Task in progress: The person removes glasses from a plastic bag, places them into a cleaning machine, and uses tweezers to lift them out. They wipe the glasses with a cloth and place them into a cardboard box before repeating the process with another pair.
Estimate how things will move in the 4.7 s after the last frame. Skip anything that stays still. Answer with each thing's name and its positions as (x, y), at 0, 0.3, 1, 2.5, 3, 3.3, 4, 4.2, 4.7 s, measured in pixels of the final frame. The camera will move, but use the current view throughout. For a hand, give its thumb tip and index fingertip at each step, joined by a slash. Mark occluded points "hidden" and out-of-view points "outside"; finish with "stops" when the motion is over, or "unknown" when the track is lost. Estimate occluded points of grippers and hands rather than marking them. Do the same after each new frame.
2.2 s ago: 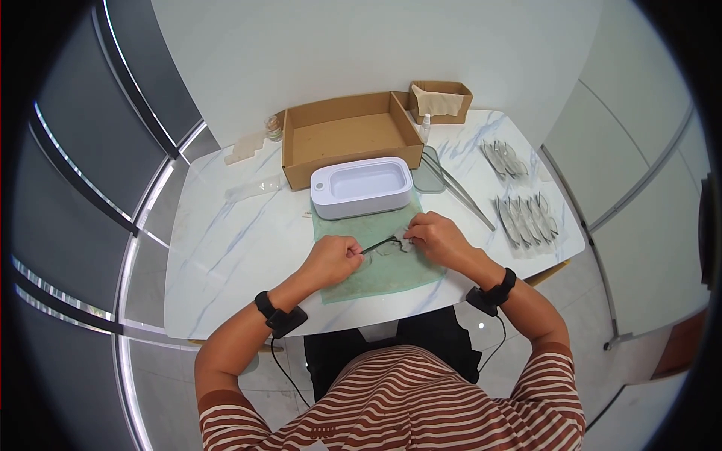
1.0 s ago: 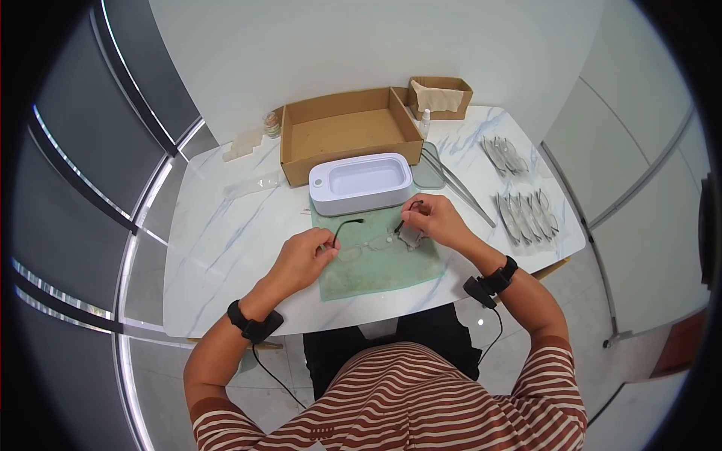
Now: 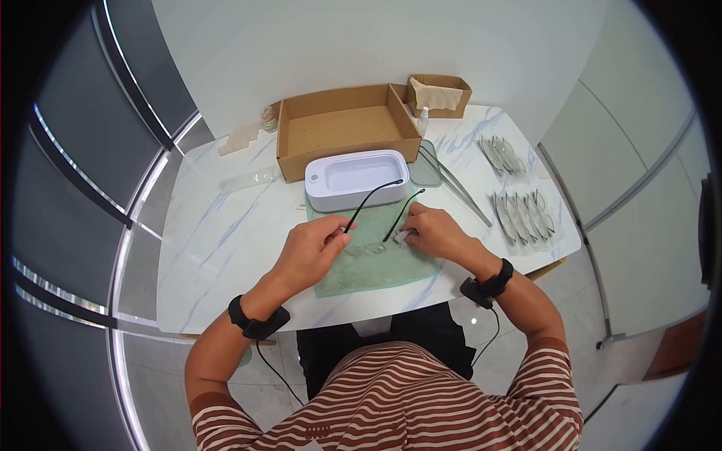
black-armed glasses: (368, 239) (369, 239) (370, 236) (369, 238) (377, 236) (373, 238) (372, 247) (371, 244) (383, 241)
small grey cloth: (403, 236) (394, 242) (405, 199) (382, 239) (372, 260) (371, 264) (409, 272) (405, 272) (408, 247)
left hand: (347, 238)/(348, 226) (350, 239)/(352, 227) (353, 242)/(355, 230) (348, 252)/(346, 243) (357, 252)/(354, 243) (357, 249)/(354, 242) (347, 256)/(352, 248) (342, 253)/(347, 245) (366, 253)/(366, 243)
right hand: (412, 241)/(405, 230) (411, 242)/(402, 237) (421, 199)/(412, 194) (399, 248)/(386, 238) (380, 268)/(363, 252) (383, 264)/(370, 255) (413, 265)/(401, 229) (407, 266)/(388, 231) (410, 247)/(398, 232)

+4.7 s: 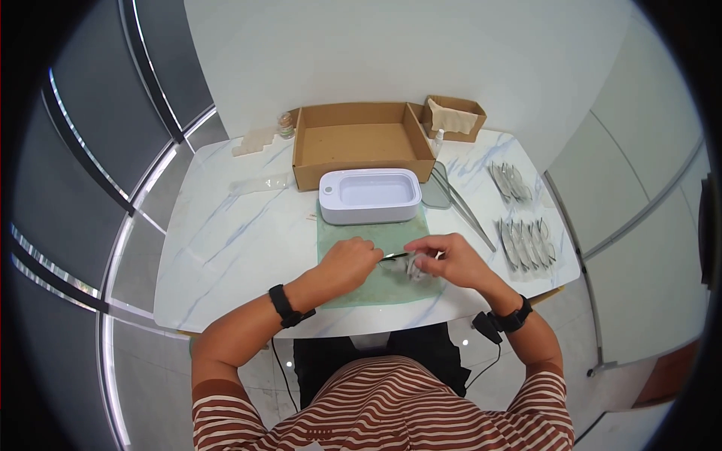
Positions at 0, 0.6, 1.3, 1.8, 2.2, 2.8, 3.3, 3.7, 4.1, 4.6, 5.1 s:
black-armed glasses: (391, 258) (384, 158) (365, 150) (342, 145) (336, 137) (360, 151) (371, 122) (403, 137) (404, 151) (404, 139) (404, 139)
small grey cloth: (415, 266) (417, 122) (362, 167) (352, 185) (390, 238) (454, 230) (445, 239) stops
left hand: (373, 268)/(373, 259) (388, 170)/(392, 159) (369, 163)/(369, 146) (345, 144)/(344, 135) (338, 139)/(340, 130) (358, 154)/(360, 145) (373, 121)/(370, 119) (403, 138)/(402, 141) (398, 146)/(400, 153) (400, 127)/(395, 133) (443, 148)/(438, 167)
right hand: (419, 267)/(407, 251) (433, 125)/(431, 113) (383, 167)/(373, 157) (369, 185)/(357, 177) (402, 230)/(396, 223) (465, 226)/(460, 221) (441, 149)/(439, 143) (430, 153)/(429, 149) (431, 154)/(429, 150) (436, 142)/(435, 138) (440, 175)/(439, 174)

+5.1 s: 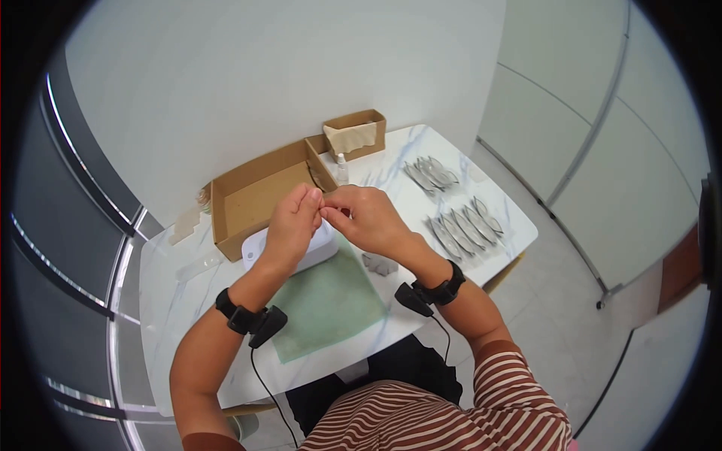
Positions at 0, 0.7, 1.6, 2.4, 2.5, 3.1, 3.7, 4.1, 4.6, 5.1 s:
black-armed glasses: (419, 178) (419, 178) (314, 173) (229, 207) (231, 207) (237, 210) (255, 210) (287, 209) (288, 232) (292, 245)
clear plastic bag: (420, 180) (420, 180) (319, 173) (233, 205) (235, 204) (232, 207) (208, 234) (202, 277) (198, 285) (198, 285)
left hand: (317, 187)/(320, 207) (418, 174)/(422, 180) (289, 187)/(298, 183) (205, 207)/(214, 204) (207, 207)/(216, 204) (214, 208)/(222, 209) (172, 244)/(177, 244) (174, 282)/(178, 284) (169, 285)/(166, 286) (179, 269)/(178, 266)
right hand: (324, 214)/(325, 212) (439, 185)/(448, 182) (345, 182)/(349, 183) (265, 208)/(260, 201) (267, 208)/(263, 200) (268, 215)/(263, 203) (281, 198)/(278, 194) (308, 190)/(306, 187) (304, 216)/(303, 214) (310, 209)/(309, 205)

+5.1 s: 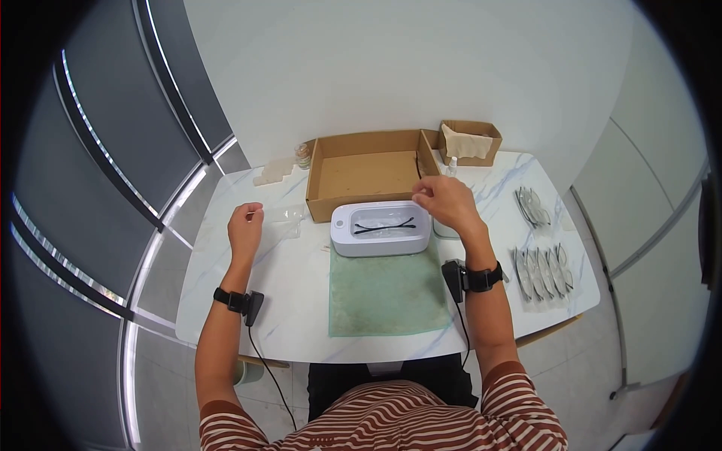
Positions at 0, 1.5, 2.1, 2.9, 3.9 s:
long metal tweezers: hidden hidden (465, 226) (429, 223) (425, 221)
left hand: (259, 211)/(258, 207) (341, 245)/(344, 225) (304, 174)/(311, 182) (347, 238)/(346, 208) (356, 246)/(345, 211)
right hand: (417, 200)/(417, 196) (437, 179)/(432, 179) (473, 247)/(481, 239) (455, 234)/(456, 222) (440, 231)/(437, 219)

